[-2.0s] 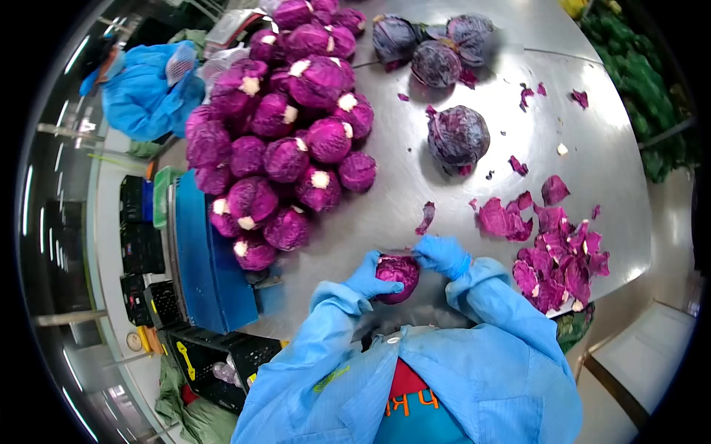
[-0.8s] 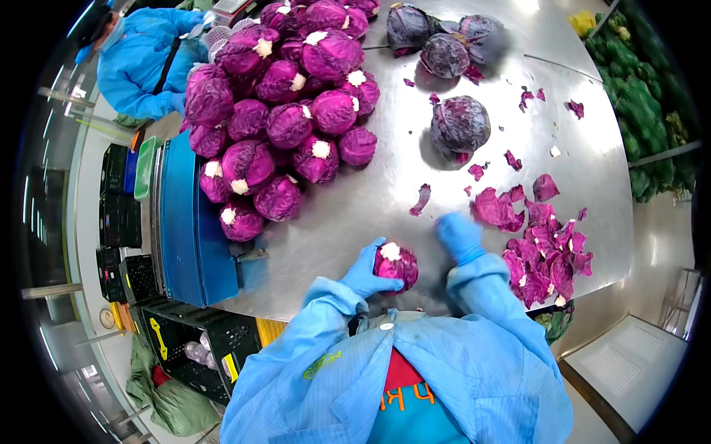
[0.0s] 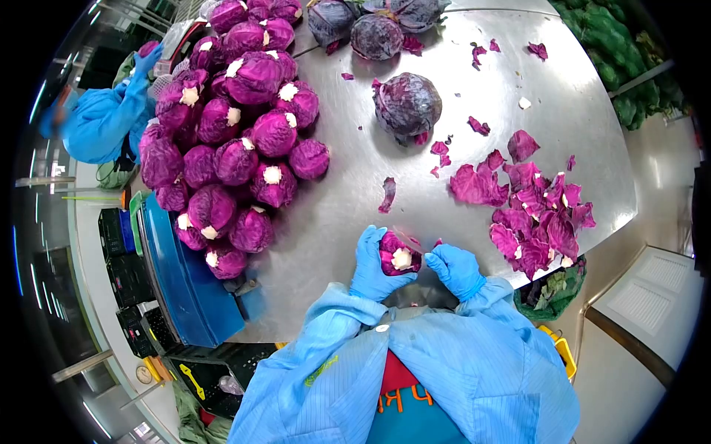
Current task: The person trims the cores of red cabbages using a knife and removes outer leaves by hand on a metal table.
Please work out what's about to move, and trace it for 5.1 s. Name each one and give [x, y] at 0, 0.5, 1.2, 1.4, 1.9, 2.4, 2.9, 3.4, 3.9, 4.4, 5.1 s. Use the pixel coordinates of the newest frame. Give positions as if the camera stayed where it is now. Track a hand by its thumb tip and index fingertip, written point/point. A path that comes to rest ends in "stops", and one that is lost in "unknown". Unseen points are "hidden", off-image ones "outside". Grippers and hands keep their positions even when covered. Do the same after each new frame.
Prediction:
small peeled red cabbage: [400, 254] [399, 240] [398, 237] [399, 237] [399, 236] [399, 235] [389, 247] [387, 249] [387, 246] [392, 251] [396, 255]
curved knife with wooden handle: hidden [416, 247] [414, 244] [411, 241] [407, 223] [406, 230] [406, 238] [395, 244] [409, 213] [404, 226] [401, 226]
left hand: [412, 275]/[381, 229] [414, 253]/[394, 226] [413, 254]/[400, 225] [413, 258]/[398, 222] [415, 247]/[408, 226] [415, 251]/[399, 219] [399, 269]/[378, 222] [393, 275]/[377, 224] [399, 269]/[374, 227] [405, 253]/[391, 239] [405, 274]/[386, 237]
right hand: [425, 260]/[432, 259] [420, 257]/[436, 250] [419, 250]/[428, 251] [418, 248]/[429, 250] [412, 231]/[429, 242] [419, 216]/[422, 225] [412, 242]/[424, 243] [398, 248]/[415, 243] [404, 221]/[406, 235] [396, 240]/[399, 229] [394, 256]/[396, 241]

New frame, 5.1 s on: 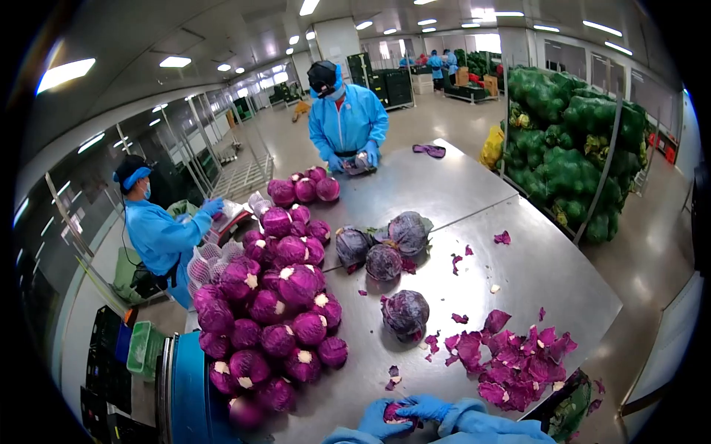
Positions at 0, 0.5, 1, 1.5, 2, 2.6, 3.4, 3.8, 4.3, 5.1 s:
small peeled red cabbage: [400, 415] [398, 416] [391, 429] [383, 417] [373, 390] [412, 412] [402, 410] [408, 407] [418, 410] [412, 403]
curved knife with wooden handle: [403, 394] [401, 394] [417, 390] [491, 352] [455, 418] [431, 390] hidden hidden [435, 405] [425, 438]
pile of torn purple cabbage leaves: [520, 362] [520, 362] [520, 362] [528, 359] [542, 367] stops
left hand: [407, 427]/[391, 404] [404, 411]/[396, 407] [396, 432]/[383, 410] [377, 411]/[383, 406] [375, 398]/[357, 377] [418, 423]/[401, 394] [402, 415]/[397, 394] [412, 413]/[402, 392] [422, 417]/[410, 394] [421, 396]/[409, 392]
right hand: [398, 414]/[399, 407] [398, 405]/[394, 403] [422, 401]/[424, 399] [494, 358]/[494, 344] [449, 401]/[447, 394] [421, 402]/[418, 394] [434, 402]/[434, 377] [422, 421]/[429, 399] [438, 415]/[439, 406] outside/[426, 443]

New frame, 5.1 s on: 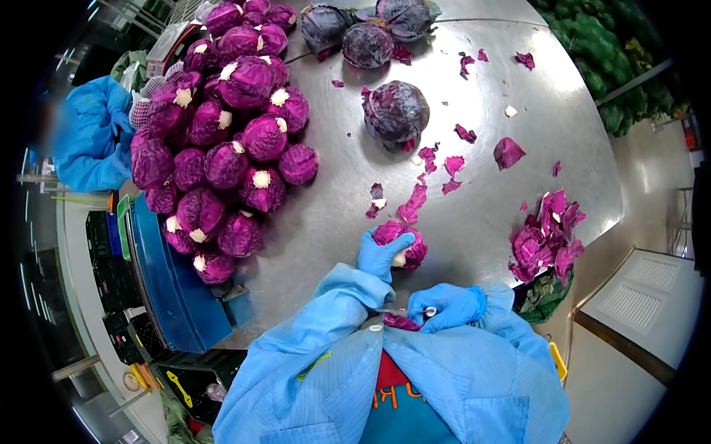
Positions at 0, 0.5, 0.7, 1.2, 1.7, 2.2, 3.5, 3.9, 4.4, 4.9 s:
small peeled red cabbage: [400, 245] [402, 238] [403, 239] [396, 243] [398, 248] [393, 248] [398, 256] [393, 228] [410, 252] [410, 241]
curved knife with wooden handle: [416, 312] [427, 258] [430, 240] [449, 232] [422, 233] [453, 215] [421, 255] [443, 297] [441, 222] [451, 226]
left hand: [412, 238]/[396, 227] [411, 235]/[374, 215] [419, 266]/[386, 218] [399, 249]/[391, 221] [409, 253]/[399, 233] [372, 260]/[389, 226] [403, 278]/[391, 232] [411, 249]/[377, 211] [401, 283]/[397, 217] [404, 257]/[383, 205]
right hand: [421, 337]/[417, 321] [421, 250]/[428, 218] [413, 248]/[424, 230] [428, 257]/[439, 224] [412, 259]/[417, 227] [444, 235]/[448, 213] [431, 277]/[428, 266] [439, 324]/[425, 315] [434, 233]/[423, 214] [431, 239]/[427, 214]

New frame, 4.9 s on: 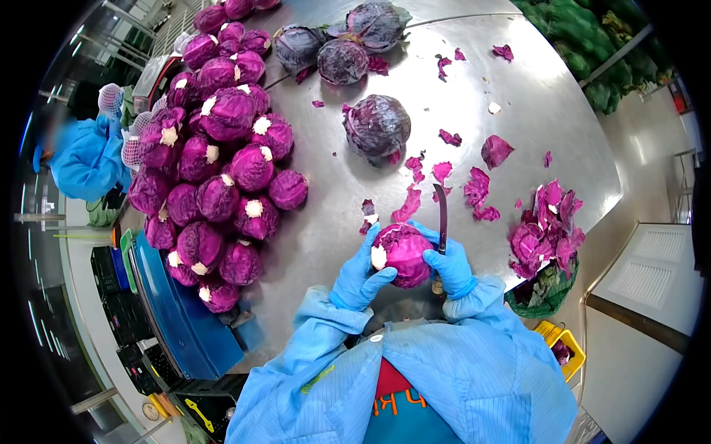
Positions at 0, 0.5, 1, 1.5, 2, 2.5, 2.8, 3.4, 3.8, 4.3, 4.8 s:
small peeled red cabbage: [402, 255] [402, 260] [390, 240] [379, 231] [373, 247] [378, 256] [380, 255] [384, 267] [390, 274] [393, 279] [356, 278]
curved knife with wooden handle: [442, 235] [453, 244] [437, 260] [465, 232] [423, 245] [403, 238] [402, 255] [407, 236] [427, 249] [425, 255] [415, 245]
left hand: [398, 272]/[372, 224] [361, 248]/[373, 227] [414, 263]/[382, 221] [402, 260]/[349, 210] [370, 261]/[371, 229] [386, 265]/[377, 231] [391, 269]/[377, 233] [397, 303]/[373, 232] [397, 309]/[383, 242] [399, 312]/[388, 247] [352, 308]/[359, 241]
right hand: [422, 252]/[417, 226] [417, 276]/[424, 227] [418, 262]/[423, 228] [433, 253]/[431, 247] [398, 259]/[410, 225] [402, 253]/[400, 226] [411, 248]/[403, 229] [406, 261]/[396, 234] [416, 265]/[408, 238] [422, 273]/[413, 261] [473, 244]/[471, 232]

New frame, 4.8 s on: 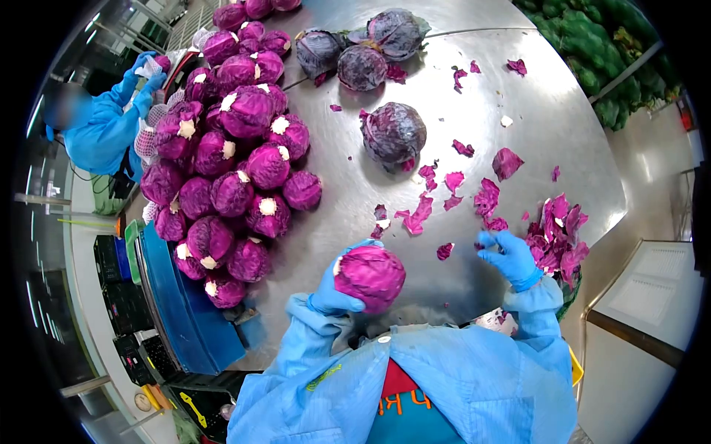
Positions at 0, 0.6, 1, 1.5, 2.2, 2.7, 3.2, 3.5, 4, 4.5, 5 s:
small peeled red cabbage: [369, 279] [382, 285] [369, 269] [376, 266] [383, 271] [391, 267] [386, 275] [385, 269] [391, 268] [391, 266] [353, 257]
curved knife with wooden handle: [428, 250] [417, 238] [462, 253] [420, 240] [485, 211] [420, 251] [488, 232] [476, 220] [402, 255] [461, 215] [436, 243]
left hand: [364, 308]/[373, 244] [371, 308]/[390, 254] [345, 275]/[370, 243] [373, 289]/[380, 244] [395, 305]/[378, 240] [404, 295]/[381, 238] [391, 299]/[384, 246] [398, 296]/[374, 243] [401, 286]/[379, 247] [401, 287]/[378, 244] [321, 258]/[361, 235]
right hand: [481, 252]/[480, 240] [402, 261]/[403, 257] [449, 279]/[447, 282] [406, 272]/[408, 254] [468, 215]/[469, 196] [413, 266]/[417, 251] [471, 241]/[469, 240] [457, 214]/[458, 198] [399, 280]/[403, 261] [436, 230]/[435, 211] [432, 253]/[434, 226]

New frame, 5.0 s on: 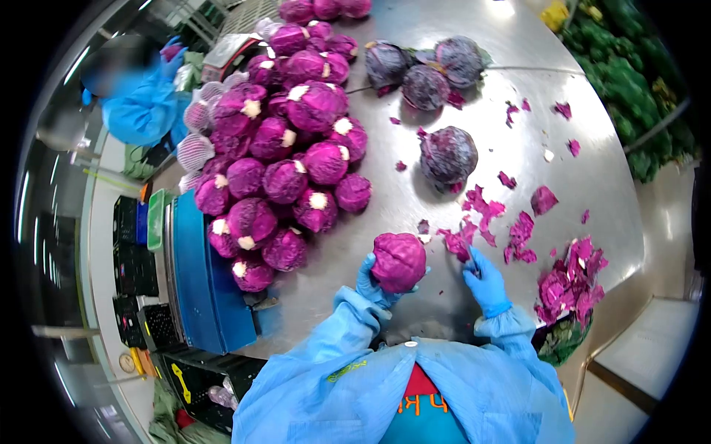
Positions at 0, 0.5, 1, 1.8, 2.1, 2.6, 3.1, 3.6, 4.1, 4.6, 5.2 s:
small peeled red cabbage: [398, 262] [368, 260] [384, 271] [359, 247] [341, 251] [377, 257] [397, 250] [402, 247] [436, 271] [430, 269] [426, 275]
curved knife with wooden handle: [471, 264] [454, 267] [458, 264] [463, 259] [391, 298] [532, 248] [565, 316] [440, 285] [468, 279] [451, 254] hidden
pile of torn purple cabbage leaves: [570, 282] [570, 282] [570, 282] [570, 282] [570, 282] [570, 279] [583, 275] stops
wrinkled peeled red cabbage: [171, 53] [171, 53] [171, 53] [171, 53] [171, 53] [171, 53] [171, 53] [171, 53] [171, 53] [171, 53] [172, 273]
left hand: [369, 258]/[407, 243] [327, 258]/[382, 234] [343, 268]/[394, 243] [322, 249]/[373, 230] [308, 257]/[355, 235] [344, 254]/[379, 241] [365, 243]/[417, 238] [372, 239]/[407, 238] [448, 290]/[422, 248] [441, 291]/[430, 258] [182, 261]/[168, 301]
right hand: [466, 272]/[472, 248] [459, 287]/[460, 259] [401, 298]/[393, 265] [469, 276]/[472, 257] [387, 306]/[378, 296] [541, 241]/[543, 225] [566, 302]/[572, 296] [437, 288]/[432, 275] [467, 279]/[468, 283] [436, 277]/[447, 247] [439, 277]/[442, 251]

